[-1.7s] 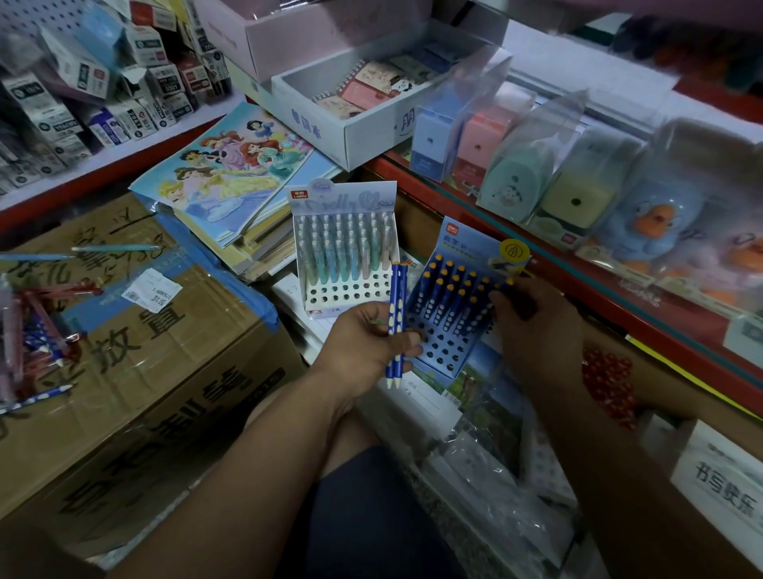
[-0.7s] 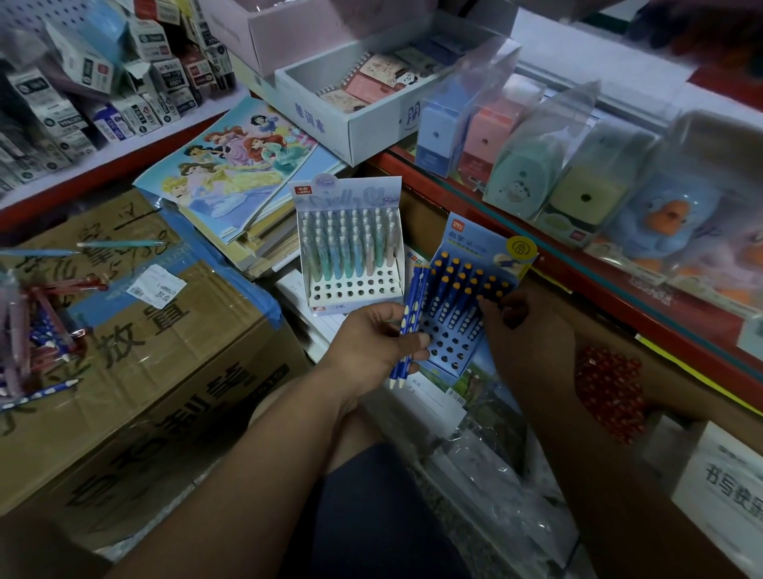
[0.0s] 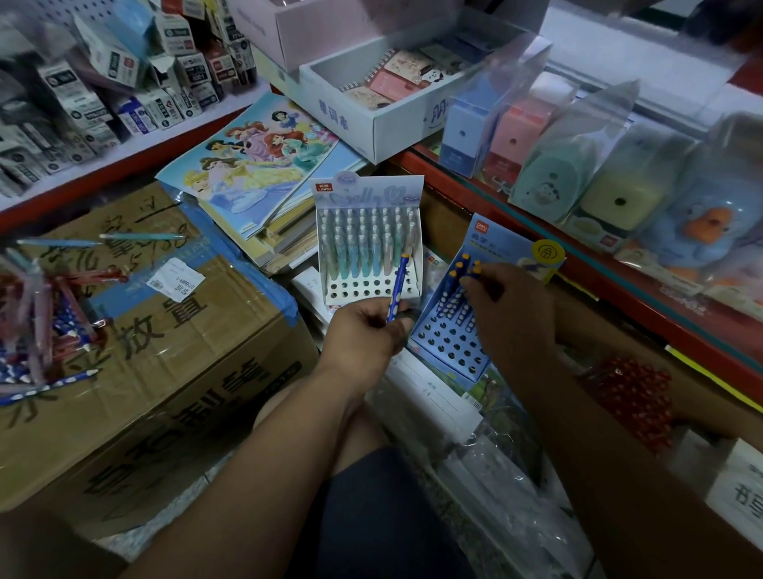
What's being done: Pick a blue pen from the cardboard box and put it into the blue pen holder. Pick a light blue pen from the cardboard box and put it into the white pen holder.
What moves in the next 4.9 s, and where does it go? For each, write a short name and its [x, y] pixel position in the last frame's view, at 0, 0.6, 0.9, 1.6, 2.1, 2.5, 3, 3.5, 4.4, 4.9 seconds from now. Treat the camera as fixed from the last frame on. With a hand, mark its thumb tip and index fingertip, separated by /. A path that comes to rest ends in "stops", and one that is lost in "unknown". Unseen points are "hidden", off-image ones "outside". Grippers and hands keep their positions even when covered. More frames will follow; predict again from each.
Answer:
blue dotted pen: [461, 291] [441, 298] [434, 311] hidden hidden hidden hidden hidden hidden hidden
blue dotted pen: [397, 290] [398, 287] [400, 294] [469, 293] [453, 306] [448, 311] hidden hidden hidden hidden
pile of assorted pens: [45, 322] [45, 322] [45, 322] [45, 322] [45, 322] [45, 322] [45, 322] [45, 322] outside outside
left hand: [409, 317]/[418, 309] [406, 321]/[414, 315] [409, 327]/[412, 313] [431, 333]/[415, 297] [425, 349]/[432, 326] [425, 344]/[428, 323] [413, 305]/[404, 291] [80, 321]/[76, 332] outside outside
right hand: [468, 273]/[471, 276] [448, 278]/[453, 291] [441, 289]/[448, 307] [480, 271]/[482, 268] [461, 287]/[465, 288] [455, 289]/[458, 297] [448, 324]/[451, 318] [162, 342]/[164, 327] [11, 279]/[15, 243] outside/[0, 264]

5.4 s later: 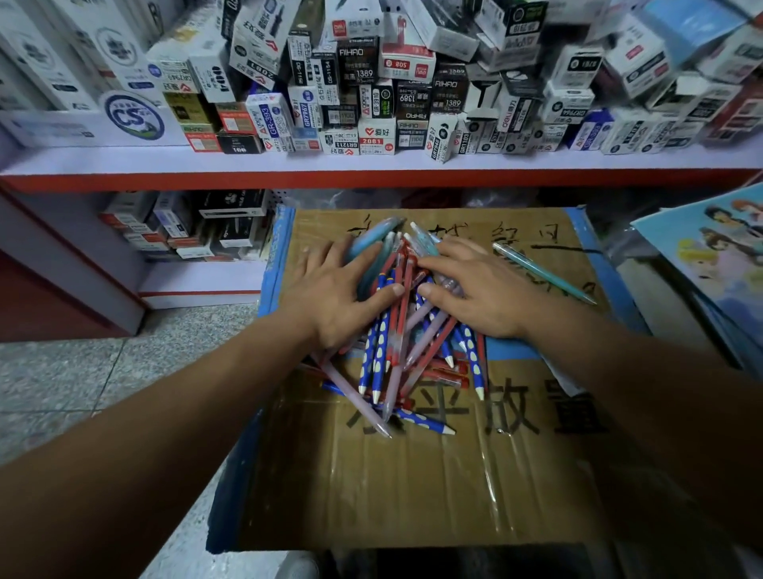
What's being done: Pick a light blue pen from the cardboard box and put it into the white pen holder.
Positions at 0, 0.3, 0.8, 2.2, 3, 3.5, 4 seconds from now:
pile of assorted pens: [399, 320] [408, 324] [411, 323] [418, 340] stops
teal pen: [545, 273] [545, 273] [513, 263] [457, 316] [363, 321] [363, 313] [375, 318]
teal pen: hidden hidden [453, 266] [453, 266] [448, 263] [455, 231] [386, 315]
left hand: [397, 286]/[377, 239] [410, 288]/[381, 235] [391, 267]/[365, 225] [473, 337]/[487, 360] [376, 342]/[384, 318] [375, 331]/[380, 313] [395, 340]/[396, 323]
right hand: [423, 283]/[418, 253] [445, 300]/[438, 270] [497, 263]/[504, 234] [501, 380]/[501, 370] [447, 256]/[456, 268] [458, 206]/[458, 212] [438, 258]/[440, 258]

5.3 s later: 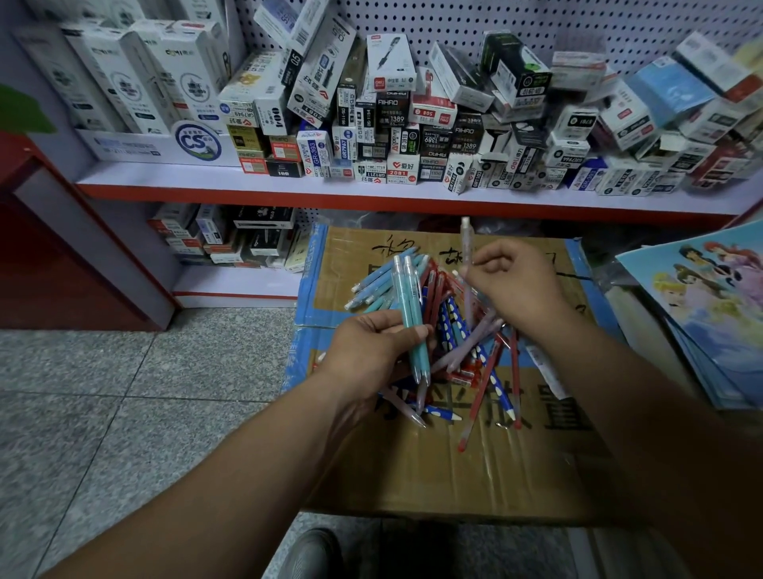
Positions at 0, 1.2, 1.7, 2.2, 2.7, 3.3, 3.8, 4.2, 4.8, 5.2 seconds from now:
teal pen: [407, 320] [400, 316] [400, 314] [355, 317] [319, 308] [333, 308] [360, 305] [565, 351] outside outside
teal pen: [417, 318] [409, 315] [410, 313] [365, 315] [326, 306] [341, 306] [369, 303] [591, 357] hidden outside
pale pink pen: [467, 270] [421, 319] [421, 316] [378, 320] [340, 313] [354, 311] [381, 307] [594, 363] outside outside
light blue pen: hidden [481, 294] [473, 276] [389, 324] [352, 316] [364, 316] [392, 310] [615, 375] outside outside
teal pen: hidden hidden hidden hidden [403, 297] [408, 294] [434, 266] [721, 391] hidden outside
left hand: [424, 334]/[427, 327] [423, 335]/[426, 325] [422, 332]/[429, 321] [389, 339]/[384, 320] [350, 325]/[346, 310] [362, 326]/[357, 311] [389, 322]/[387, 308] [609, 399]/[608, 368] outside outside
right hand: [463, 271]/[472, 266] [474, 301]/[479, 293] [472, 271]/[470, 261] [381, 320]/[391, 308] [405, 263]/[423, 257] [404, 272]/[422, 262] [449, 229]/[455, 229] outside unknown

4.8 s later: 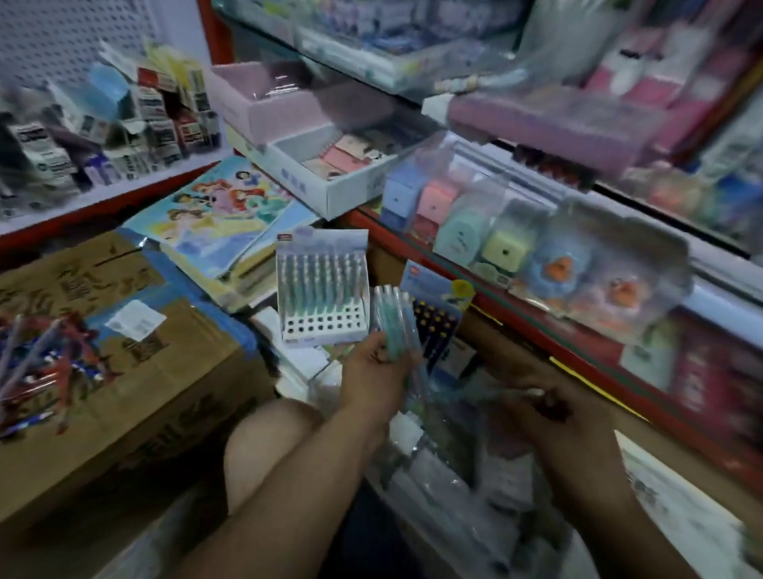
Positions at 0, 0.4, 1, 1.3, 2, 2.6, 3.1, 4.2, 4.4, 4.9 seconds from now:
teal pen: [385, 322] [319, 308] [291, 311] [293, 309] [304, 307] [292, 310] [285, 311] [238, 325] [238, 324] [243, 320]
teal pen: [393, 322] [326, 308] [301, 311] [303, 309] [313, 307] [300, 310] [294, 310] [248, 322] [249, 322] [253, 318]
pale pink pen: [403, 328] [338, 314] [309, 318] [311, 314] [321, 313] [308, 316] [302, 316] [286, 294] [283, 300] [287, 312]
light blue pen: [412, 334] [350, 322] [319, 324] [320, 319] [332, 315] [357, 288] [357, 292] hidden hidden hidden
teal pen: [489, 395] [411, 318] [350, 286] [348, 292] [347, 293] [347, 293] [347, 293] hidden hidden hidden
left hand: [412, 358]/[417, 349] [354, 330]/[348, 320] [321, 330]/[315, 318] [324, 327]/[317, 314] [330, 330]/[328, 317] [319, 331]/[313, 317] [313, 332]/[307, 320] [272, 338]/[266, 330] [269, 336]/[263, 329] [277, 335]/[266, 327]
right hand: [505, 402]/[507, 387] [430, 308]/[429, 310] [358, 270]/[362, 277] [355, 276]/[357, 281] [326, 282]/[328, 280] [361, 267]/[364, 266] [362, 278]/[364, 273] [289, 285]/[293, 287] [287, 291]/[289, 291] [288, 305]/[294, 305]

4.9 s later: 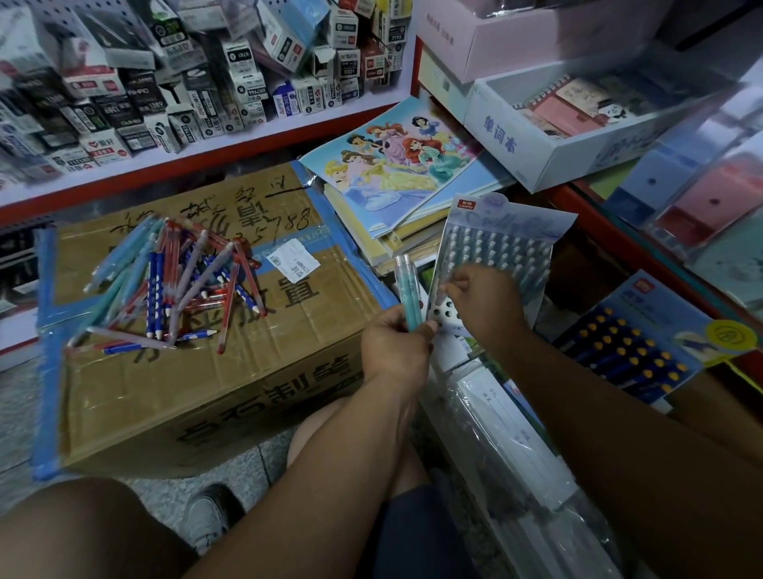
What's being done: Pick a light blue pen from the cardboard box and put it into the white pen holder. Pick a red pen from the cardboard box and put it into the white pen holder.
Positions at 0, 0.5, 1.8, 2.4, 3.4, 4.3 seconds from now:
teal pen: [407, 295] [441, 298] [455, 299] [480, 281] hidden hidden
teal pen: [415, 294] [463, 290] hidden [456, 282] hidden hidden
left hand: [438, 321]/[433, 311] [464, 330]/[463, 313] [457, 328]/[451, 320] [457, 324]/[440, 287] [408, 296]/[405, 288] [150, 324]/[150, 329]
right hand: [447, 284]/[452, 286] [462, 276]/[464, 272] [462, 283]/[464, 271] [488, 267]/[496, 270] [425, 282]/[434, 292] [246, 286]/[256, 299]

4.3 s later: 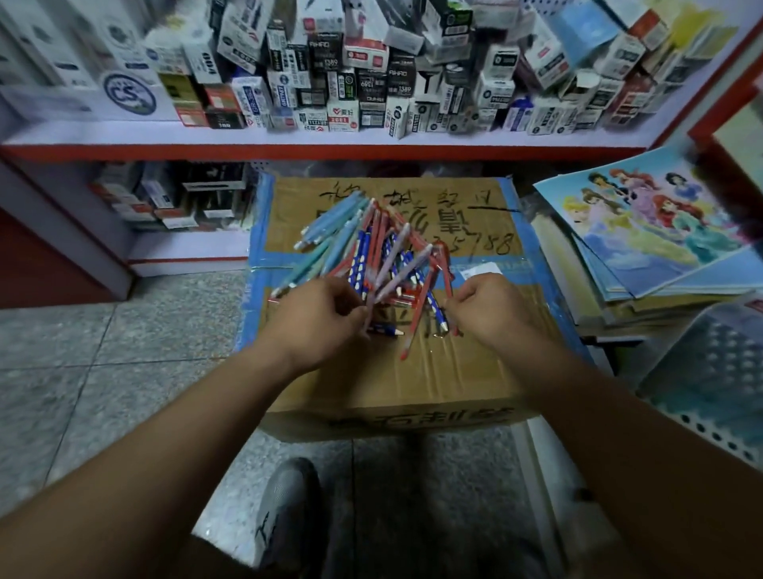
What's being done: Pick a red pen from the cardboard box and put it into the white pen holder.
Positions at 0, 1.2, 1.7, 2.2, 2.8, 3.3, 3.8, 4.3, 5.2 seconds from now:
red pen: [417, 313] [370, 297] [389, 294] [367, 292] [380, 290] [401, 300] [352, 285] [352, 283] [337, 296]
red pen: [449, 288] [423, 312] [400, 296] [374, 289] [387, 287] [409, 296] [358, 278] [357, 278] [340, 289]
red pen: hidden [427, 251] [427, 251] [422, 244] [472, 241] [419, 289] [366, 273] [365, 270] [346, 284]
red pen: hidden hidden hidden hidden [412, 226] [412, 228] [412, 230] [459, 213] [354, 283]
left hand: [365, 308]/[362, 314] [374, 295]/[378, 291] [398, 297]/[405, 294] [372, 287]/[378, 285] [395, 295]/[399, 290] [416, 308]/[423, 294] [369, 284]/[377, 280] [367, 281]/[377, 279] [354, 298]/[361, 287]
right hand: [444, 298]/[453, 316] [420, 323]/[434, 339] [397, 317]/[405, 322] [439, 265]/[451, 258] [497, 222]/[505, 225] [415, 231]/[421, 238] [431, 252]/[431, 249] [488, 180]/[495, 181] [374, 223]/[379, 223]

